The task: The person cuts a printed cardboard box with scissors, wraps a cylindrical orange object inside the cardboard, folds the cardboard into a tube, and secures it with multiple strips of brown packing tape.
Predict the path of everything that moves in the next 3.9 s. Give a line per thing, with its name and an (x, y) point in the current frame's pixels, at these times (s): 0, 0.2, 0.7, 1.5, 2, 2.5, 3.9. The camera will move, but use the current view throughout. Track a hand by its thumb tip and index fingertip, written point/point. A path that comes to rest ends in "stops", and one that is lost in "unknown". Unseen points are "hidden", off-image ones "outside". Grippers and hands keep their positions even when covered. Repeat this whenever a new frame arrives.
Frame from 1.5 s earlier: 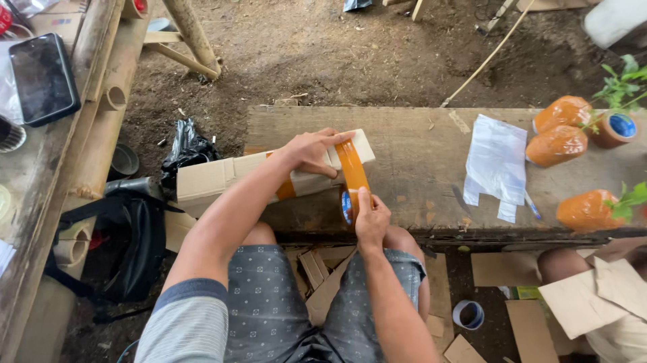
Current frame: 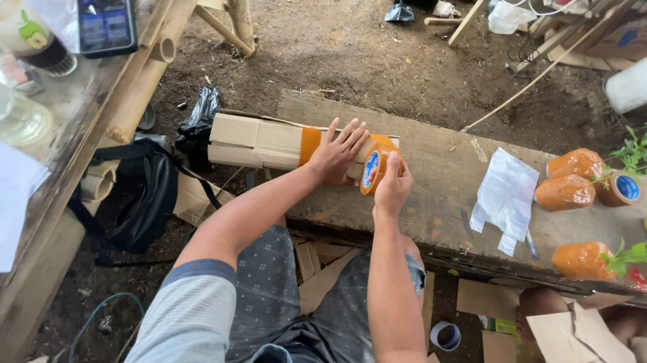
folded cardboard tube: (303, 146) (304, 145) (305, 144) (297, 171) (307, 158) (310, 148) (315, 117)
roll of brown packing tape: (377, 170) (380, 168) (374, 198) (387, 208) (390, 172) (376, 205) (373, 180)
left hand: (351, 188)/(363, 132) (355, 184)/(366, 129) (359, 176)/(367, 122) (362, 182)/(358, 171) (364, 201)/(370, 150) (367, 159)/(372, 130) (373, 142)/(376, 109)
right hand: (396, 154)/(382, 159) (397, 161)/(388, 155) (385, 180)/(374, 185) (399, 198)/(389, 200) (411, 164)/(396, 165) (391, 191)/(380, 196) (388, 161)/(376, 165)

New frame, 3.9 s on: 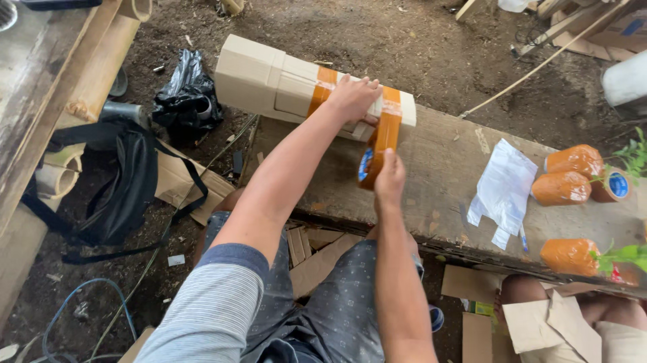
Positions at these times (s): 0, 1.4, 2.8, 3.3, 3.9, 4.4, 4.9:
folded cardboard tube: (313, 93) (307, 125) (311, 127) (312, 130) (325, 157) (325, 141) (325, 139)
roll of brown packing tape: (373, 166) (362, 220) (357, 226) (339, 242) (323, 257) (323, 260) (329, 237)
small dark cutter blade: hidden (461, 216) hidden (405, 197) stops
left hand: (374, 125)/(380, 88) (375, 210)/(379, 189) (374, 215)/(373, 207) (361, 240)/(364, 231) (334, 268)/(350, 269) (332, 272)/(346, 272) (333, 248)/(370, 222)
right hand: (391, 147)/(377, 151) (456, 213)/(468, 210) (366, 160)/(375, 126) (363, 174)/(378, 124) (389, 180)/(380, 135) (373, 180)/(381, 119) (369, 174)/(384, 115)

